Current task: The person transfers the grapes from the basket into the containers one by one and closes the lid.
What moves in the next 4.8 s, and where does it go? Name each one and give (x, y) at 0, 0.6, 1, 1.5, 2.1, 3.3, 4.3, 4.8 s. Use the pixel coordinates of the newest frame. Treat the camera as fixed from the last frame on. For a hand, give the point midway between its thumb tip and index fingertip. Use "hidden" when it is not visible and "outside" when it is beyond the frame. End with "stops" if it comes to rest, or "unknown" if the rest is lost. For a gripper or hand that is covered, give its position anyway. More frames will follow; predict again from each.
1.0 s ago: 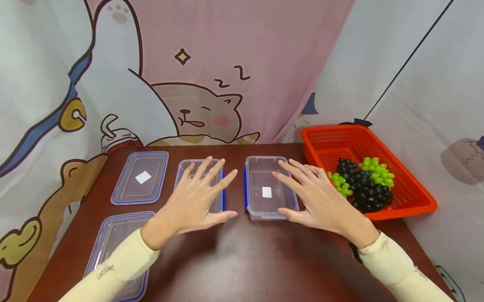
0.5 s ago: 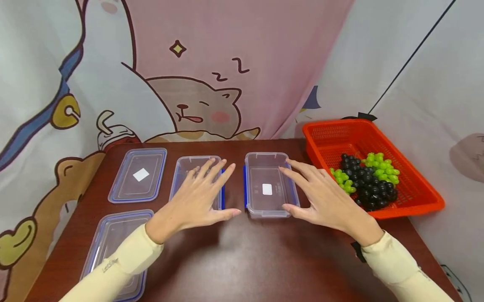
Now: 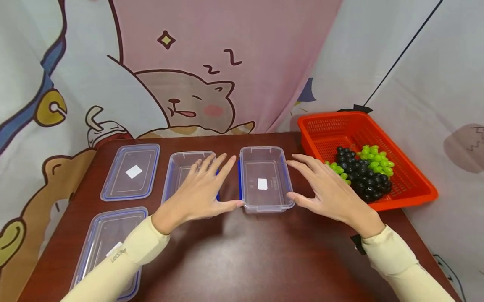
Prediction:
left hand: (244, 178) (249, 177) (253, 178) (256, 179) (256, 181) (258, 184) stops
right hand: (293, 178) (303, 172) (311, 168) (323, 163) (329, 160) (336, 166) (334, 177) (330, 179)

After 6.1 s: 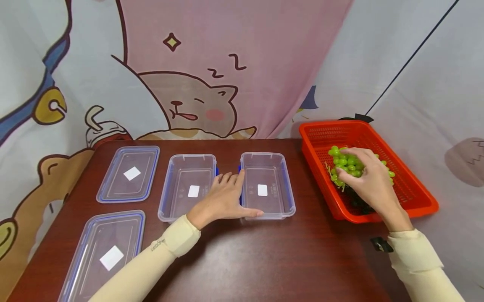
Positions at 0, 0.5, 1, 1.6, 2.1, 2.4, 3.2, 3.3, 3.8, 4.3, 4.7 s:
bunch of green grapes: (346, 165) (328, 164) (304, 171) (283, 181) (272, 189) (266, 194) (265, 199) (264, 199) (268, 197) stops
right hand: (344, 161) (328, 160) (303, 169) (282, 181) (271, 191) (269, 194) (269, 198) (269, 198) (271, 194) (283, 186) (303, 172)

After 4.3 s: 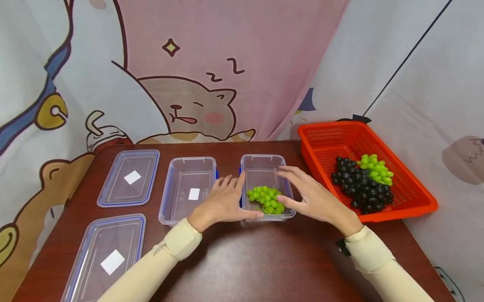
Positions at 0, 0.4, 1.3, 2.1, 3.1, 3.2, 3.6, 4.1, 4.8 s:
right hand: (282, 187) (302, 172) (327, 162) (341, 161) (356, 160) (357, 160) (362, 157) (366, 156) (374, 159)

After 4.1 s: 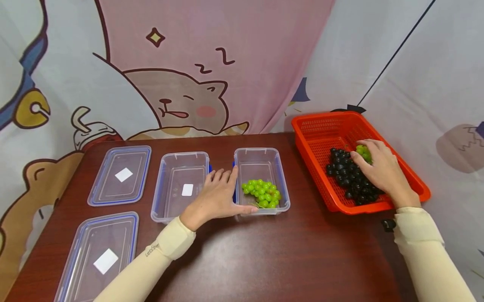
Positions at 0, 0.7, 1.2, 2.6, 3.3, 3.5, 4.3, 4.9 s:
bunch of green grapes: (365, 154) (366, 155) (364, 155) (365, 159) (370, 155) (372, 153) (364, 145) (345, 144)
right hand: (361, 148) (369, 150) (370, 150) (367, 156) (378, 149) (381, 146) (379, 137) (366, 133)

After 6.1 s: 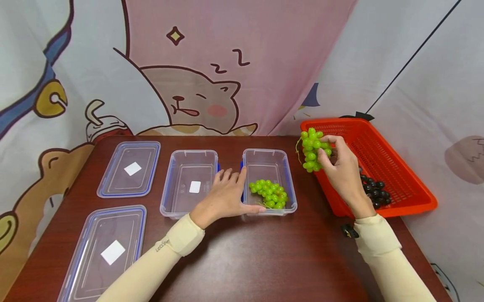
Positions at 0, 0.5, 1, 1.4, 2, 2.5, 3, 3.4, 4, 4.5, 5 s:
bunch of green grapes: (314, 149) (301, 153) (289, 157) (278, 158) (265, 165) (261, 173) stops
left hand: (261, 187) (260, 187) (260, 188) (260, 187) (260, 188) (260, 188) (260, 188) (260, 188) (259, 188) (255, 185) (244, 182)
right hand: (327, 145) (314, 150) (300, 154) (288, 157) (274, 166) (270, 172) (270, 172) (270, 173) (275, 174) (284, 174) (296, 167)

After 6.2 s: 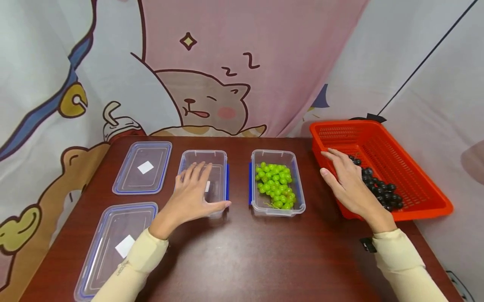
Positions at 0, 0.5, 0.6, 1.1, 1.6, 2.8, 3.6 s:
left hand: (225, 183) (213, 183) (211, 184) (208, 186) (206, 189) (198, 190) (198, 191)
right hand: (326, 162) (337, 162) (338, 162) (346, 163) (354, 166) (373, 181) (383, 195)

